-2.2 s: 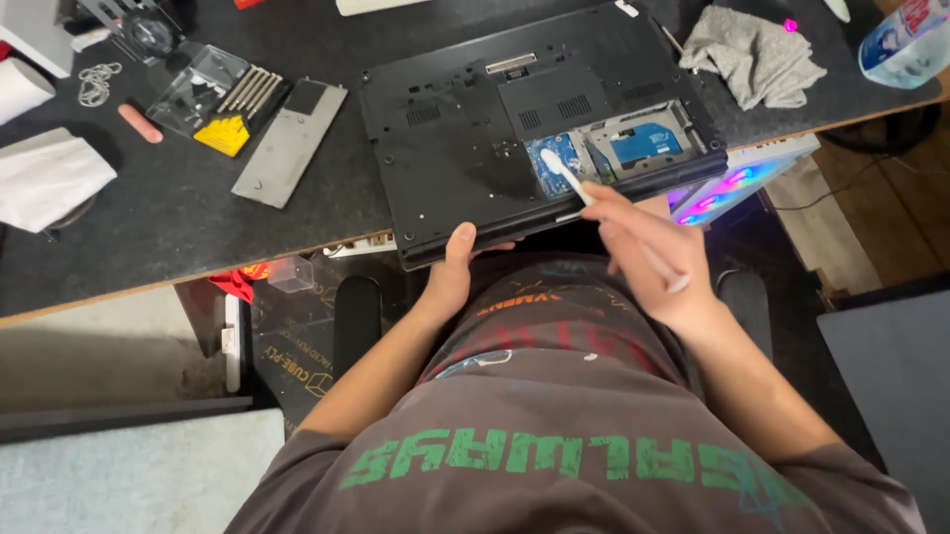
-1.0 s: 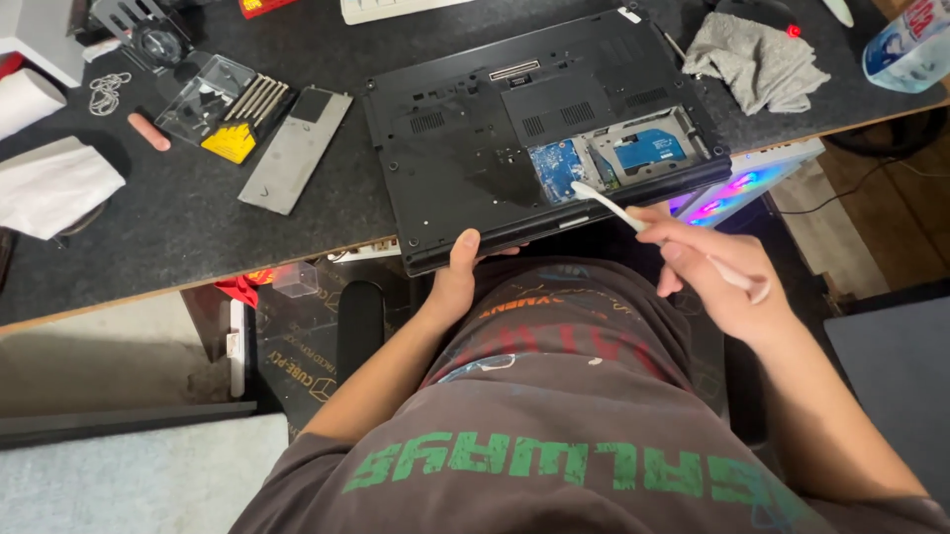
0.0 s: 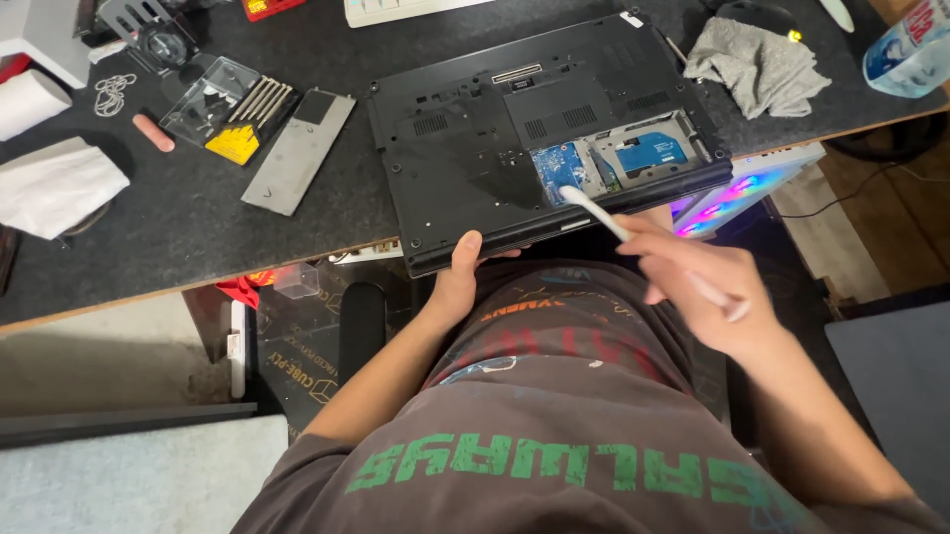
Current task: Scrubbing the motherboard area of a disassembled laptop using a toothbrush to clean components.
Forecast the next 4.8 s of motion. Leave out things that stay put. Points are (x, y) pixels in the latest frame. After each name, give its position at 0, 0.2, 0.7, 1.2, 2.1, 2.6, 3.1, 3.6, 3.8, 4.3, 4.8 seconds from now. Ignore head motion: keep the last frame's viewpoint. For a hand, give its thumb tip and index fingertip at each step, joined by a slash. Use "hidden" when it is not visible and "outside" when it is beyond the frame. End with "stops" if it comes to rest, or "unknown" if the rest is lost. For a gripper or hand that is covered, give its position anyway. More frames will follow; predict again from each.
white toothbrush: (650, 251) (617, 229) (655, 248) (637, 232) (658, 244) (632, 220) (647, 226) (641, 226) (639, 215) (644, 243) (634, 230)
right hand: (631, 255)/(606, 246) (622, 241)/(595, 231) (648, 257)/(625, 250) (638, 246)/(611, 237) (647, 247)/(622, 236) (632, 234)/(611, 220) (643, 238)/(620, 228) (640, 236)/(619, 226) (639, 231)/(614, 225) (642, 252)/(619, 241) (637, 239)/(607, 230)

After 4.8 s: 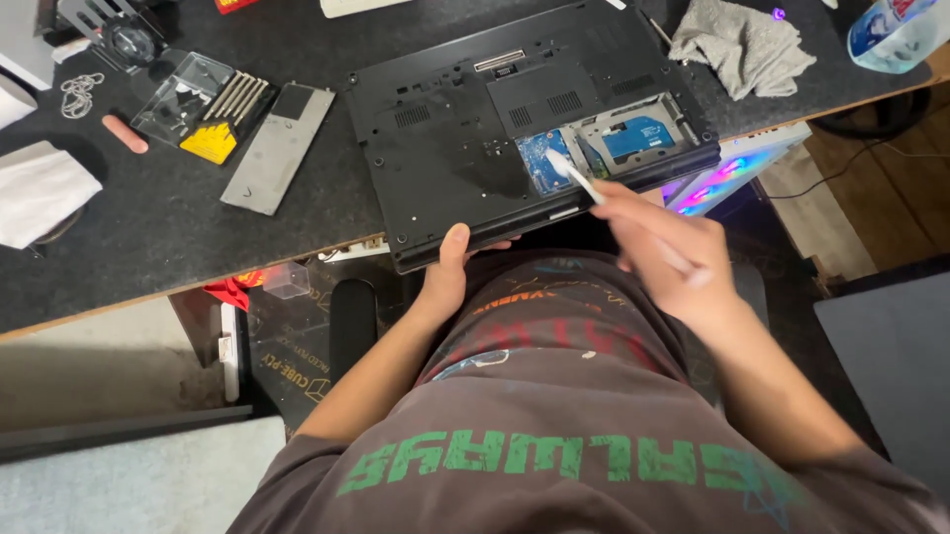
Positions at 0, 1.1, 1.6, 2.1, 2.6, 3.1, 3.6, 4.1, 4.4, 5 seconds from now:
white toothbrush: (622, 217) (604, 217) (645, 225) (610, 211) (651, 226) (613, 200) (643, 221) (623, 201) (641, 212) (636, 221)
right hand: (625, 226)/(595, 218) (607, 226)/(584, 214) (618, 218)/(590, 205) (619, 216)/(587, 207) (643, 222)/(612, 213) (624, 210)/(594, 204) (650, 224)/(620, 217) (634, 208)/(605, 200) (645, 212)/(616, 204) (626, 226)/(602, 216)

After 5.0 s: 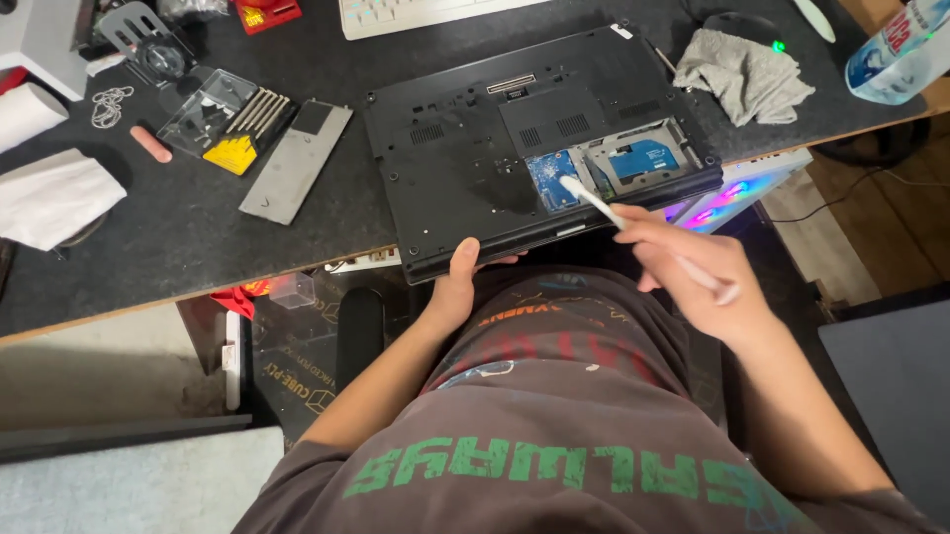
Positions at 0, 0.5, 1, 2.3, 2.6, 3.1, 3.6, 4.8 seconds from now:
white toothbrush: (644, 239) (626, 210) (642, 238) (646, 223) (639, 220) (665, 244) (624, 223) (629, 257)
right hand: (634, 244)/(611, 233) (631, 224)/(604, 217) (637, 244)/(613, 234) (641, 227)/(615, 218) (640, 228)/(615, 221) (656, 248)/(631, 244) (627, 237)/(605, 232) (616, 265)/(599, 257)

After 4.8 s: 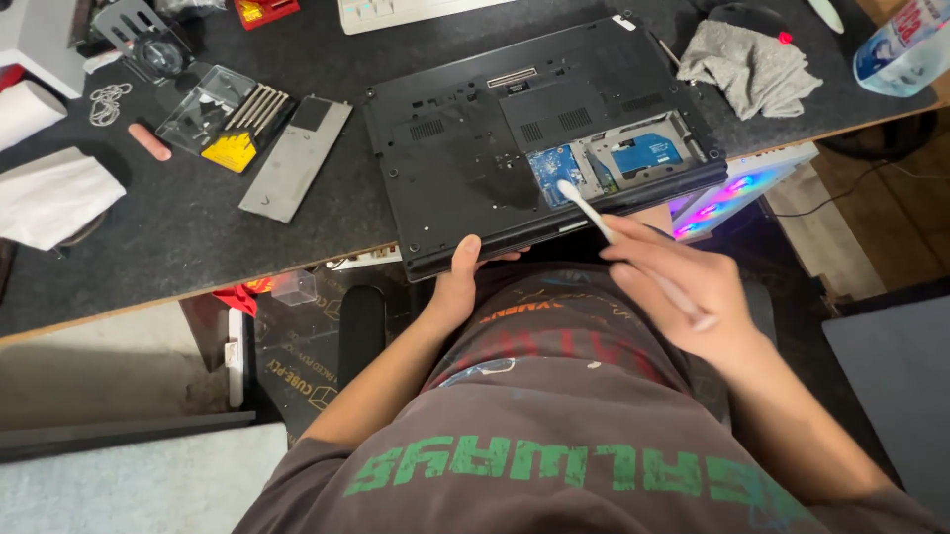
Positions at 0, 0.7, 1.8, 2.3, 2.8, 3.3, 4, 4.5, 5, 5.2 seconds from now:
white toothbrush: (631, 254) (638, 245) (641, 236) (618, 215) (619, 245) (632, 215) (641, 226) (620, 242) (629, 245) (626, 230)
right hand: (618, 261)/(601, 253) (634, 244)/(612, 243) (627, 226)/(596, 225) (630, 218)/(608, 220) (614, 239)/(589, 238) (644, 217)/(615, 210) (646, 220)/(611, 220) (637, 224)/(604, 223) (632, 234)/(598, 235) (638, 227)/(607, 222)

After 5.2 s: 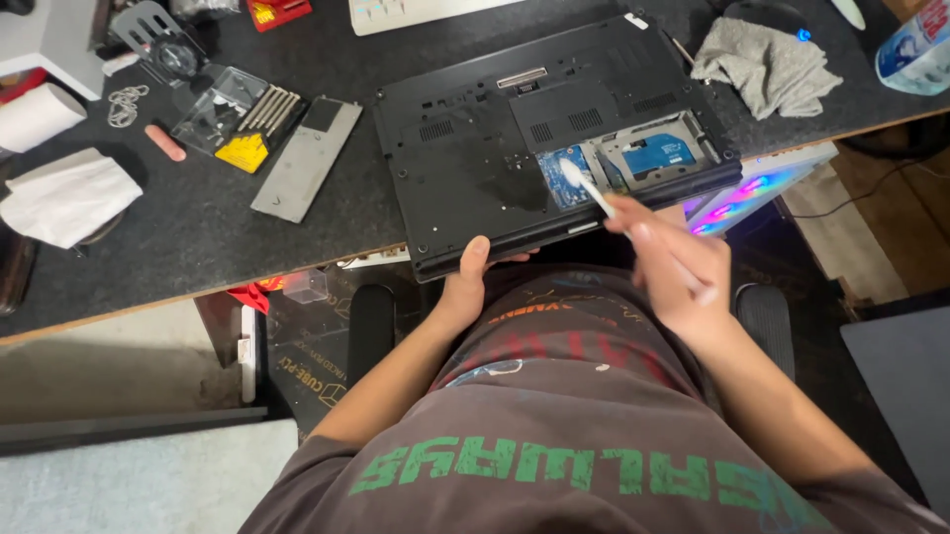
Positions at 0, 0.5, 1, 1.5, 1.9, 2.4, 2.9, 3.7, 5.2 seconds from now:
white toothbrush: (632, 228) (643, 243) (629, 218) (653, 242) (652, 228) (627, 217) (660, 236) (647, 208) (657, 231)
right hand: (645, 225)/(613, 221) (648, 204)/(612, 204) (638, 204)/(603, 206) (646, 221)/(615, 217) (660, 223)/(628, 226) (636, 206)/(605, 207) (653, 214)/(623, 209) (658, 205)/(626, 203) (654, 230)/(630, 212)

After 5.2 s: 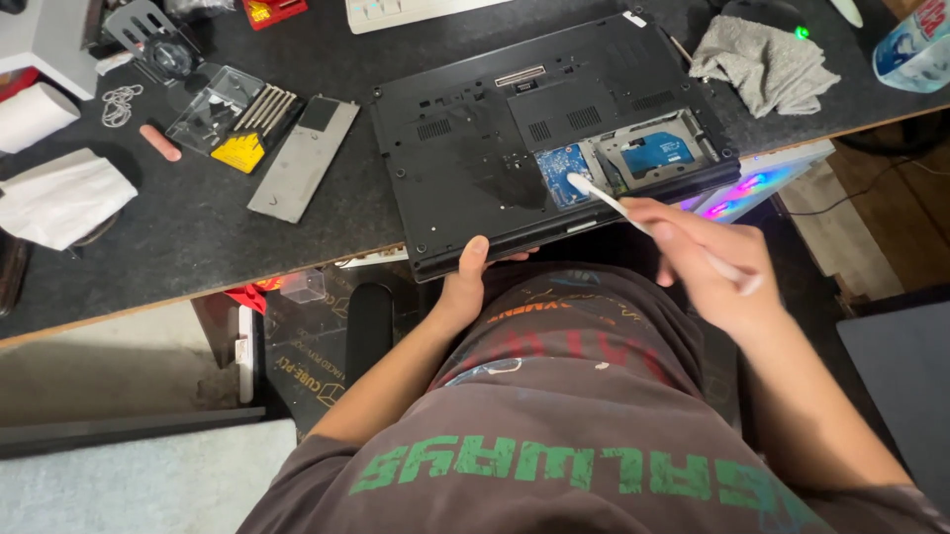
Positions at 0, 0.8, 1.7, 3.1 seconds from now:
right hand: (656, 231)/(631, 212) (673, 215)/(639, 212) (656, 223)/(632, 205) (667, 226)/(641, 212)

